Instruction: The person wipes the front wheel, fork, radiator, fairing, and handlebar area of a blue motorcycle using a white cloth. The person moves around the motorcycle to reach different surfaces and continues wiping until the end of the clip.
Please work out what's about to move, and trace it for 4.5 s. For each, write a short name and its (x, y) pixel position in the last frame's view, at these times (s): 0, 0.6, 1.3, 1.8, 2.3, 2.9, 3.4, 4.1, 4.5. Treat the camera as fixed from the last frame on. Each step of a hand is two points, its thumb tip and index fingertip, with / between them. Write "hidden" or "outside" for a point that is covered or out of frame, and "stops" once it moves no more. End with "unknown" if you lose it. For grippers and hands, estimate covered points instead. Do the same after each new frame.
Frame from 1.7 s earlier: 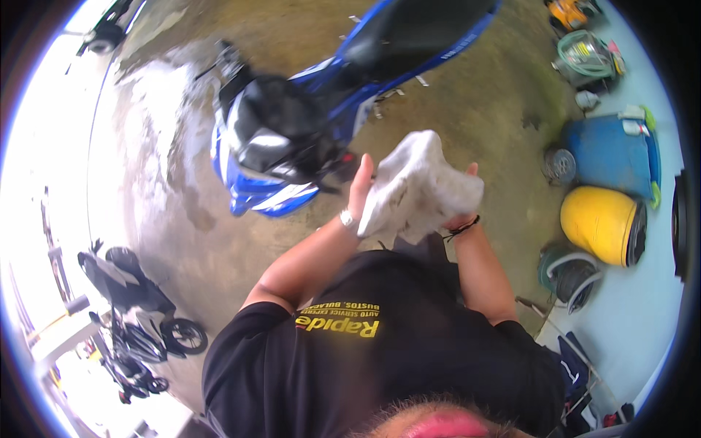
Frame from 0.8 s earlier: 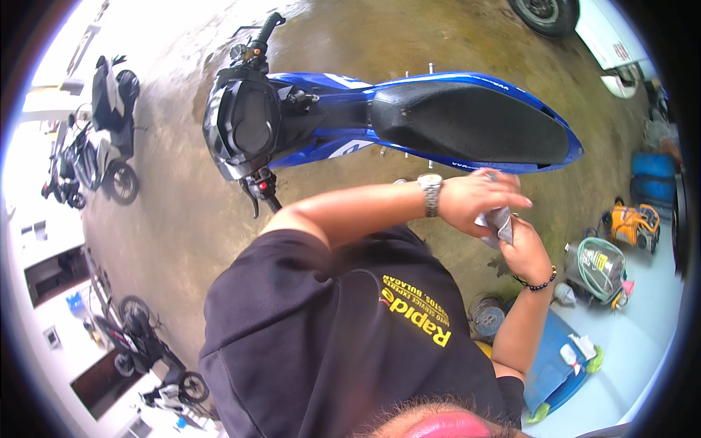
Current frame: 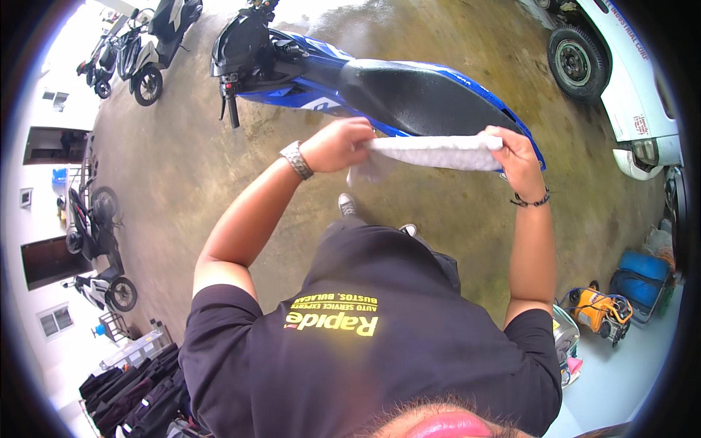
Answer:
white cloth: (433, 152) (395, 132) (343, 156) (289, 243) (290, 286) (258, 311) (268, 280) (242, 358) (227, 368)
left hand: (366, 152)/(369, 145) (312, 109)/(316, 110) (348, 160)/(348, 145) (250, 228)/(250, 216) (256, 297)/(276, 265) (221, 310)/(228, 316) (253, 290)/(247, 278) (245, 380)/(260, 381) (254, 253)/(245, 250)
right hand: (489, 141)/(477, 135) (485, 87)/(468, 81) (374, 169)/(357, 132) (325, 224)/(313, 218) (293, 267)/(283, 260) (276, 275)/(264, 291) (281, 261)/(269, 271) (234, 352)/(242, 333) (261, 266)/(267, 259)

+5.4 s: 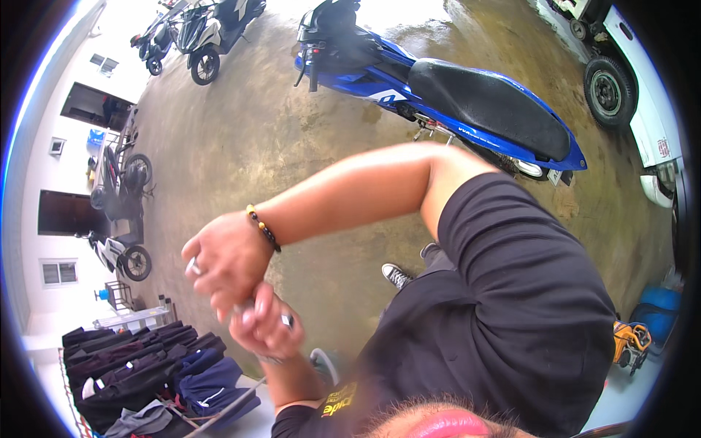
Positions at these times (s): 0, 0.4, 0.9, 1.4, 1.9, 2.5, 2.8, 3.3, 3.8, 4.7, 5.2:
white cloth: (243, 308) (239, 259) (239, 225) (224, 341) (246, 269) (267, 216) (280, 217) (281, 245) (276, 258) (295, 232) (343, 209)
left hand: (238, 310)/(255, 312) (251, 236)/(241, 231) (262, 223)/(263, 231) (210, 364)/(244, 373) (256, 237)/(257, 239) (257, 200)/(252, 204) (269, 199)/(262, 203) (284, 241)/(305, 254) (279, 258)/(274, 245) (274, 243)/(278, 222) (314, 220)/(328, 197)
right hand: (228, 304)/(231, 287) (259, 244)/(262, 245) (268, 210)/(260, 191) (232, 338)/(211, 338) (265, 236)/(270, 234) (270, 228)/(276, 226) (280, 240)/(292, 236) (293, 249)/(289, 188) (279, 252)/(282, 241) (295, 213)/(294, 206) (341, 183)/(331, 180)

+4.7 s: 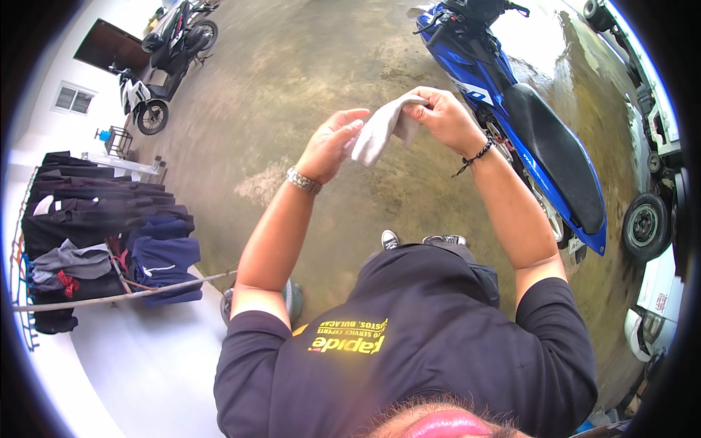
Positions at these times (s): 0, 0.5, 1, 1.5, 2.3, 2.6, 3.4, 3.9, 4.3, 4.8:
white cloth: (383, 127) (435, 136) (452, 121) (445, 35) (457, 31) (448, 34) (429, 39) (478, 71) (464, 49) (477, 69)
left hand: (359, 124)/(368, 112) (406, 128)/(423, 121) (451, 113)/(448, 114) (453, 28)/(447, 23) (454, 28)/(452, 26) (452, 26)/(451, 29) (432, 40)/(429, 35) (475, 76)/(473, 73) (470, 57)/(468, 50) (475, 72)/(477, 73)
right hand: (400, 109)/(397, 106) (451, 113)/(439, 107) (467, 126)/(465, 129) (471, 191)/(474, 195) (483, 206)/(485, 206) (480, 208)/(482, 208) (481, 208)/(483, 209) (480, 205)/(481, 207) stops

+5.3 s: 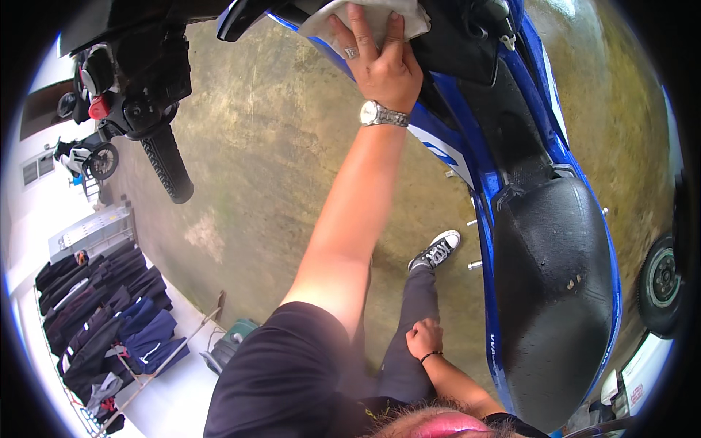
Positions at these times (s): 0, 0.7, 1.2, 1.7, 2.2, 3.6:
white cloth: (367, 20) (435, 31) (438, 38) (393, 84) (433, 126) (334, 97)
left hand: (397, 40)/(397, 17) (462, 41)/(469, 25) (476, 70)/(489, 60) (380, 66)/(368, 56) (416, 133)/(408, 134) (212, 120)/(213, 133)
right hand: (413, 331)/(415, 331) (411, 329)/(415, 327) (409, 326)/(412, 323) (409, 322)/(414, 318) (409, 260)/(425, 241) (387, 112)/(354, 89)

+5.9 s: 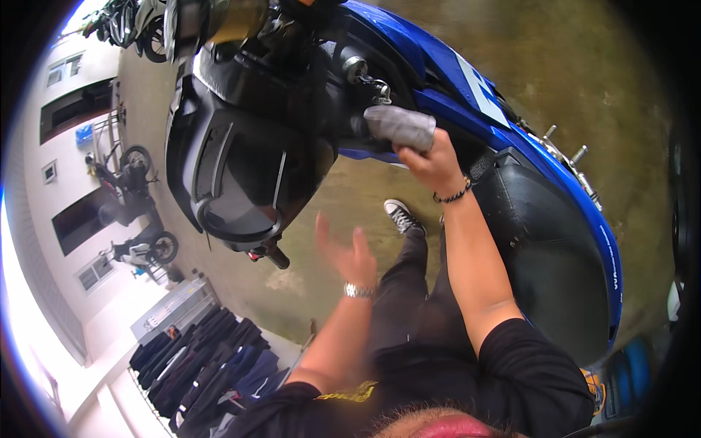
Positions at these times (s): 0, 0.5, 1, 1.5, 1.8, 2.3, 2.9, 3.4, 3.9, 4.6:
white cloth: (401, 127) (480, 114) (411, 61) (420, 85) (420, 104) (446, 60) (425, 87) (385, 40) outside (363, 66)
keys with black strap: (379, 93) (372, 144) (403, 128) (401, 123) (404, 133) (383, 125) (392, 122) (404, 114) (397, 110) hidden
left hand: (359, 228)/(318, 216) (361, 176)/(356, 157) (409, 172)/(398, 134) (407, 140)/(376, 100) (390, 101)/(342, 77) (359, 97)/(372, 85) (366, 91)/(381, 80) (378, 88)/(383, 82) (400, 107)/(381, 93) (368, 278)/(355, 256)
right hand: (400, 143)/(390, 128) (472, 114)/(477, 98) (383, 95)/(367, 73) (380, 119)/(378, 89) (381, 137)/(383, 110) (426, 83)/(431, 64) (389, 111)/(386, 92) (378, 136)/(379, 124) (332, 8)/outside (366, 91)/(358, 75)

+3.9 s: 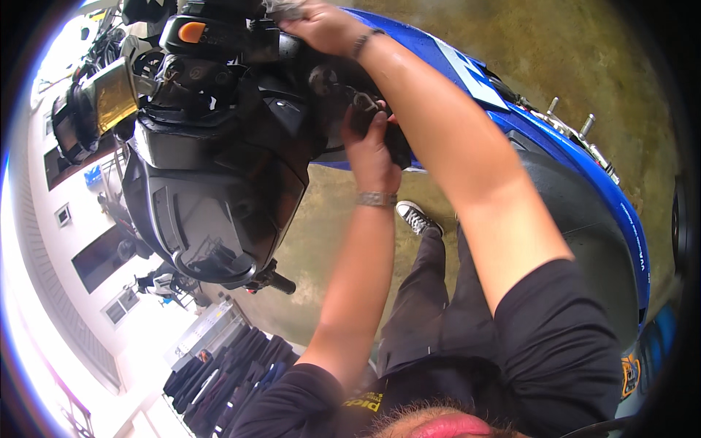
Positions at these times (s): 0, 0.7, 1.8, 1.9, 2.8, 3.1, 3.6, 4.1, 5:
white cloth: (283, 9) (332, 78) (311, 24) (310, 27) (286, 55) (298, 34) (260, 3) outside (317, 13)
keys with black strap: (375, 120) hidden hidden hidden (366, 84) stops
left hand: (383, 114)/(361, 102) (380, 297)/(364, 276) (274, 267)/(278, 270) (275, 267)/(279, 270) (272, 267)/(275, 274) (274, 267)/(279, 277) (279, 269)/(283, 278) (277, 269)/(280, 276) (285, 271)/(288, 278)
right hand: (285, 24)/(275, 12) (341, 104)/(329, 88) (273, 47)/(276, 42) (275, 60)/(275, 57) (240, 109)/(241, 107) (298, 14)/(288, 35) (255, 3)/(249, 21) outside (291, 41)/(287, 40)

